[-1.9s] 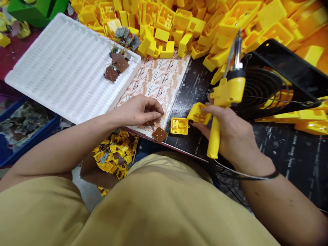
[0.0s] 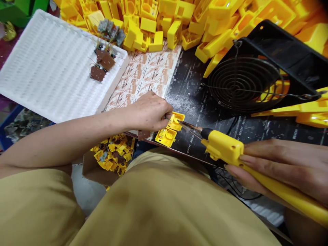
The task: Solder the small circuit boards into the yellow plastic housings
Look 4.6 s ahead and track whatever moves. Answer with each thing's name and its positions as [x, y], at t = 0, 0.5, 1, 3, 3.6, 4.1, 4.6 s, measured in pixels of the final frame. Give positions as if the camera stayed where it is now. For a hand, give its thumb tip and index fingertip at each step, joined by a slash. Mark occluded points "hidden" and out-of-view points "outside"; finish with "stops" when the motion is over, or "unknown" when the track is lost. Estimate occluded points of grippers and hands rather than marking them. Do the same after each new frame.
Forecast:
yellow soldering gun: [231, 152] [226, 148] [221, 144] hidden hidden [248, 124] [207, 113]
yellow plastic housing: hidden hidden hidden hidden hidden [152, 112] [152, 125]
yellow plastic housing: hidden hidden hidden hidden [172, 54] [181, 94] [181, 94]
yellow plastic housing: hidden hidden hidden hidden [171, 66] [184, 109] [179, 136]
left hand: [164, 119]/[162, 121] [167, 117]/[168, 115] [163, 114]/[164, 115] [121, 124]/[134, 106] [151, 75]/[165, 53] [153, 122]/[156, 99] [145, 122]/[164, 124]

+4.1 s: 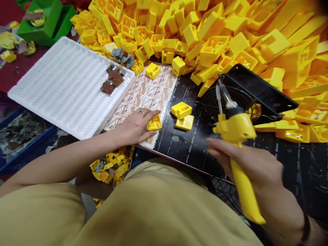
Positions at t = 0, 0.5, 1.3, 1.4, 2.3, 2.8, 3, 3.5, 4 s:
yellow soldering gun: [236, 137] [203, 126] [208, 130] [211, 128] [191, 133] [200, 134] [201, 131] [177, 124] [205, 135]
yellow plastic housing: [154, 123] [155, 135] [155, 135] [155, 135] [153, 134] [164, 135] stops
yellow plastic housing: [181, 109] [181, 109] [173, 118] [175, 119] [174, 141] [174, 142] [174, 142] [168, 142] [174, 142]
yellow plastic housing: [184, 122] [181, 145] [192, 140] [191, 140] [189, 144] [188, 147] [190, 145] [191, 147] [192, 149]
left hand: [156, 132]/[159, 112] [149, 132]/[166, 134] [171, 114]/[178, 108] [174, 120]/[180, 113] [156, 140]/[160, 127] [138, 95]/[141, 95] [123, 75]/[124, 76] [114, 55]/[122, 62] [152, 124]/[153, 125]
right hand: [209, 149]/[207, 138] [181, 146]/[184, 133] [191, 147]/[193, 137] [190, 147]/[193, 137] [178, 148]/[176, 140] [181, 151]/[181, 140] [184, 147]/[185, 138] [160, 146]/[163, 132] [180, 147]/[182, 143]

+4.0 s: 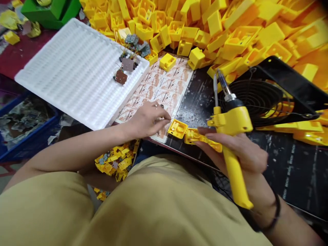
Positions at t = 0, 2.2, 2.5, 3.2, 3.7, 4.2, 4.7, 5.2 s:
yellow soldering gun: [232, 130] [220, 161] [223, 159] [232, 155] [228, 151] [216, 149] [224, 142] [231, 136]
left hand: [168, 117]/[168, 118] [168, 130]/[166, 130] [168, 129]/[167, 130] [169, 129]/[167, 130] [171, 121]/[172, 122] [171, 122]/[171, 123] [171, 123]/[171, 124] [154, 93]/[152, 93]
right hand: [199, 142]/[205, 137] [218, 170]/[224, 171] unknown

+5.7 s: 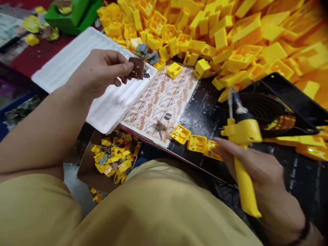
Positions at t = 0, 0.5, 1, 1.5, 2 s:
yellow soldering gun: [242, 140] [221, 132] [272, 165] [257, 177] [235, 172]
yellow plastic housing: [197, 143] [193, 137] stops
yellow plastic housing: [214, 150] [208, 147] [220, 149] stops
left hand: [138, 70]/[128, 74] [176, 144]/[173, 140] [189, 137]/[185, 138] [186, 133]/[180, 136] [185, 135]/[180, 136]
right hand: [217, 150]/[212, 140] [193, 150]/[202, 136] [239, 181]/[229, 168] [253, 190]/[268, 168] [231, 182]/[244, 187]

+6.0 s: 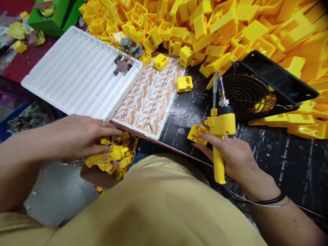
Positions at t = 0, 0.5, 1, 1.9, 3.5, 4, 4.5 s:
yellow soldering gun: [220, 130] [219, 124] [220, 123] [207, 119] [247, 151] [225, 154] [222, 153]
yellow plastic housing: [184, 84] [175, 92] [176, 121] [181, 129] stops
left hand: [123, 144]/[128, 129] [175, 97]/[182, 93] [179, 131]/[186, 111] unknown
right hand: [199, 142]/[200, 136] [197, 139]/[199, 129] [197, 139]/[200, 128] [182, 140]/[186, 127] [251, 156]/[265, 136] [229, 167]/[232, 162] [234, 188]/[243, 172]

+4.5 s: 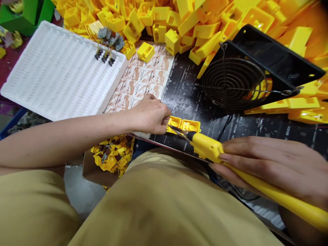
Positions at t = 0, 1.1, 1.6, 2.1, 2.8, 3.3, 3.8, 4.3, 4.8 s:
yellow soldering gun: [211, 150] hidden [238, 139] [211, 147] [200, 146] [239, 135] [224, 126] [210, 119] [202, 113]
yellow plastic housing: [191, 126] [191, 126] [191, 126] [191, 126] [191, 126] [191, 126] [191, 126] [187, 128] [177, 122]
yellow plastic housing: [146, 52] [146, 52] [146, 52] [146, 52] [146, 52] [146, 52] [146, 52] [146, 52] [162, 79]
yellow plastic housing: [174, 124] [174, 124] [171, 121] [171, 122] [172, 122] [172, 121] [170, 119] [151, 126] [156, 118]
left hand: [161, 125]/[159, 126] [157, 125]/[158, 124] [164, 113]/[163, 117] [166, 112]/[164, 113] [167, 113]/[163, 114] [167, 113]/[162, 114] [163, 109]/[161, 108] [156, 129]/[161, 113] [165, 73]/[166, 74]

